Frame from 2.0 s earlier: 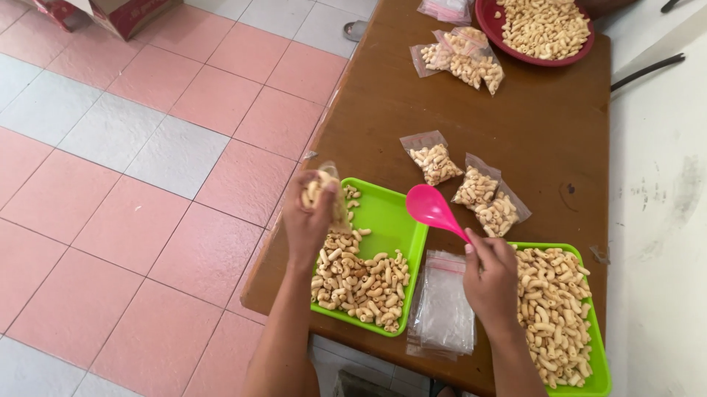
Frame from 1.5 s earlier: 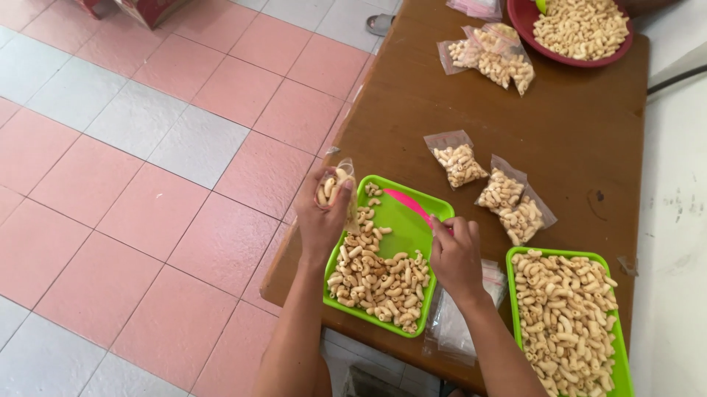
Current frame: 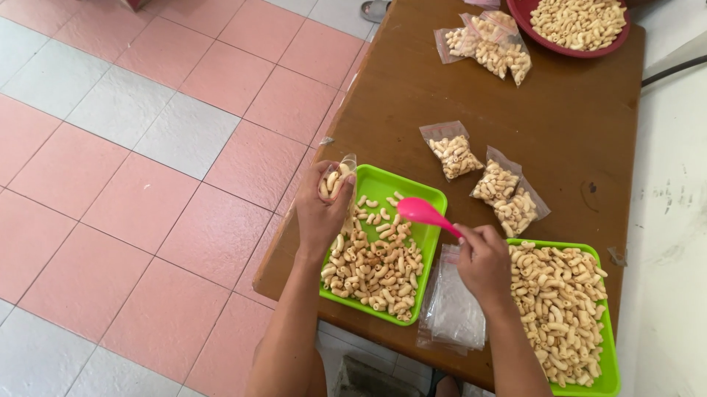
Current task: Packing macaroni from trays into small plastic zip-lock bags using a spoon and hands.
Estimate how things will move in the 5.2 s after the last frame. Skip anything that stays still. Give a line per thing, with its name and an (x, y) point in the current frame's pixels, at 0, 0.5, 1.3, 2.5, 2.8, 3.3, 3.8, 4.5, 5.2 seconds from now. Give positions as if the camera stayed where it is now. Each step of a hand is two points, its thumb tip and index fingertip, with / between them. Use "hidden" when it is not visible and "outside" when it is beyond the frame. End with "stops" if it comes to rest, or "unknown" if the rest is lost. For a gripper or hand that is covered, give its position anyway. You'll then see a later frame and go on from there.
pink plastic spoon: (425, 214) (434, 206) (438, 204) (432, 228) (409, 239) (414, 234) (432, 227) (448, 199) (456, 199)
clear zip-lock bag of macaroni: (339, 186) (347, 186) (368, 189) (350, 185) (349, 185) (357, 186) (373, 190) (380, 194) (376, 190)
left hand: (354, 179)/(339, 164) (363, 179)/(348, 165) (387, 196)/(363, 171) (351, 177)/(332, 155) (352, 178)/(331, 156) (371, 186)/(347, 159) (390, 197)/(368, 164) (400, 205)/(377, 169) (398, 200)/(375, 167)
right hand: (461, 241)/(452, 228) (456, 237)/(455, 225) (481, 233)/(466, 225) (457, 254)/(456, 242) (443, 253)/(435, 254) (458, 246)/(447, 246) (472, 243)/(465, 245) (492, 231)/(478, 223) (489, 234)/(488, 223)

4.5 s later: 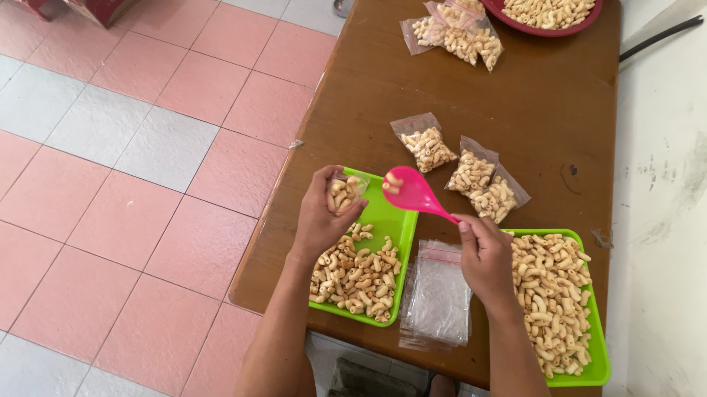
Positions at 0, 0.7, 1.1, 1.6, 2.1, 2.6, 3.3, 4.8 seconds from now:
pink plastic spoon: (416, 194) (426, 194) (382, 230) (390, 224) (425, 181) (426, 180) (397, 228) (401, 225)
clear zip-lock bag of macaroni: (346, 195) (339, 191) (326, 190) (328, 191) (360, 202) (368, 204) (328, 192) (324, 192)
left hand: (367, 204)/(340, 170) (363, 200)/(337, 167) (351, 195)/(322, 161) (352, 198)/(324, 164) (384, 219)/(357, 180) (394, 227)/(367, 183) (351, 198)/(321, 163) (346, 196)/(317, 163)
right hand: (463, 224)/(448, 217) (461, 228)/(460, 216) (411, 247)/(412, 243) (432, 236)/(426, 237) (477, 220)/(464, 207) (480, 228)/(469, 208) (426, 247)/(426, 243) (438, 238)/(436, 237)

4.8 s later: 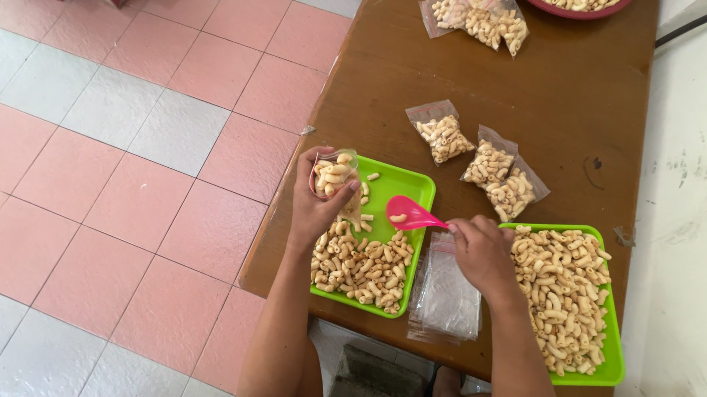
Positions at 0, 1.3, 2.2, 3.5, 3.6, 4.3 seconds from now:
pink plastic spoon: (414, 216) (398, 230) (423, 182) (410, 215) (409, 214) (388, 207)
clear zip-lock bag of macaroni: (337, 181) (338, 180) (378, 193) (365, 190) (366, 191) (409, 213)
left hand: (359, 186)/(331, 150) (361, 186)/(333, 152) (397, 216)/(369, 168) (389, 198)/(364, 162) (389, 199)/(367, 164) (428, 220)/(406, 185)
right hand: (452, 231)/(450, 229) (441, 234)/(436, 235) (473, 220)/(470, 201) (443, 229)/(447, 220) (442, 231)/(447, 220) (420, 264)/(453, 209)

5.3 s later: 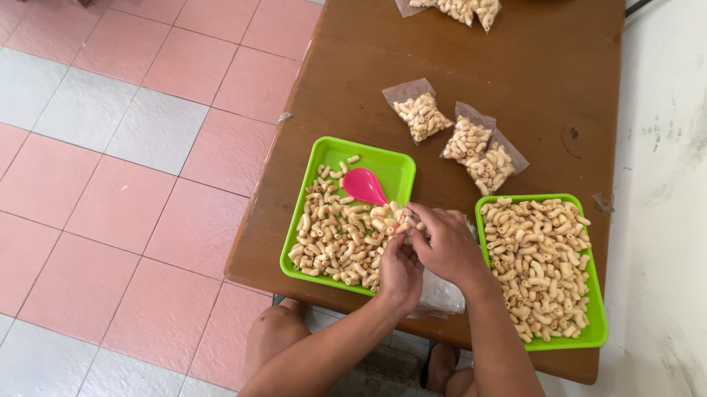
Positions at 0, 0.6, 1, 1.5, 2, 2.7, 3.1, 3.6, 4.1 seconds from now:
clear zip-lock bag of macaroni: (398, 222) (405, 219) (411, 220) (412, 226) (416, 225) (420, 224) (423, 223) stops
left hand: (401, 231)/(412, 232) (409, 234)/(405, 228) (403, 225)/(402, 232) (423, 231)/(416, 223) (418, 235)/(411, 228) (417, 225)/(417, 221) (410, 233)/(411, 228) (412, 223)/(417, 222) (407, 216)/(414, 214)
right hand: (413, 234)/(405, 206) (420, 235)/(412, 194) (413, 229)/(413, 193) (417, 230)/(417, 188) (421, 234)/(419, 194) (425, 228)/(422, 201) (423, 221)/(434, 200) (416, 223)/(420, 214) (424, 216)/(422, 214)

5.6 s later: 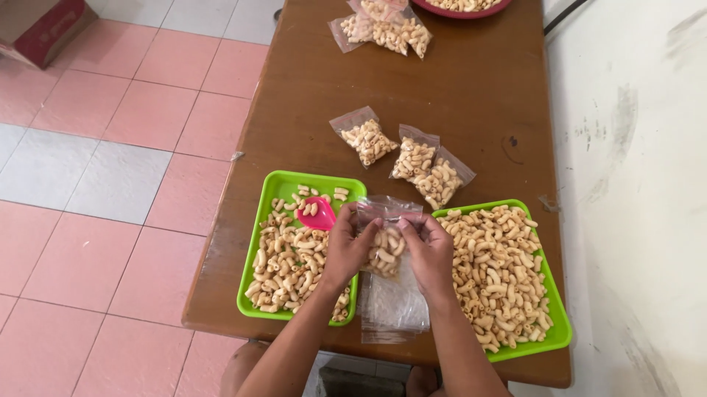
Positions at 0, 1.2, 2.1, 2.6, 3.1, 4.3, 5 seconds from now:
clear zip-lock bag of macaroni: (386, 237) (397, 240) (382, 269) (381, 269) (381, 269) (411, 249) (419, 245)
left hand: (384, 224)/(375, 209) (374, 222)/(386, 226) (387, 244)/(392, 239) (380, 239)/(381, 237) (381, 240)/(384, 241) (392, 252)/(396, 254) (392, 256)/(395, 256)
right hand: (401, 223)/(401, 217) (432, 213)/(428, 214) (384, 235)/(383, 237) (382, 236)/(382, 236) (382, 237)/(382, 237) (427, 220)/(428, 220) (440, 216)/(441, 217)

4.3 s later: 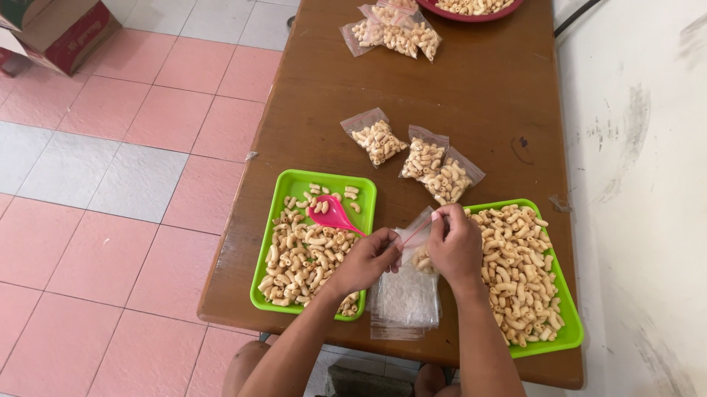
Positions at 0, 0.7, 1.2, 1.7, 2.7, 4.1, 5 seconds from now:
clear zip-lock bag of macaroni: (419, 245) (427, 241) (427, 242) (403, 253) (399, 239) (417, 226) (379, 174)
left hand: (400, 248)/(404, 250) (400, 252)/(403, 252) (398, 249)/(401, 252) (405, 258)/(409, 251) (378, 227)/(380, 228) (355, 220)/(356, 227) (338, 221)/(342, 214)
right hand: (435, 217)/(436, 216) (448, 213)/(449, 214) (448, 213)/(450, 213) (405, 229)/(406, 228) (404, 278)/(412, 236) (414, 245)/(439, 229) (425, 218)/(421, 246)

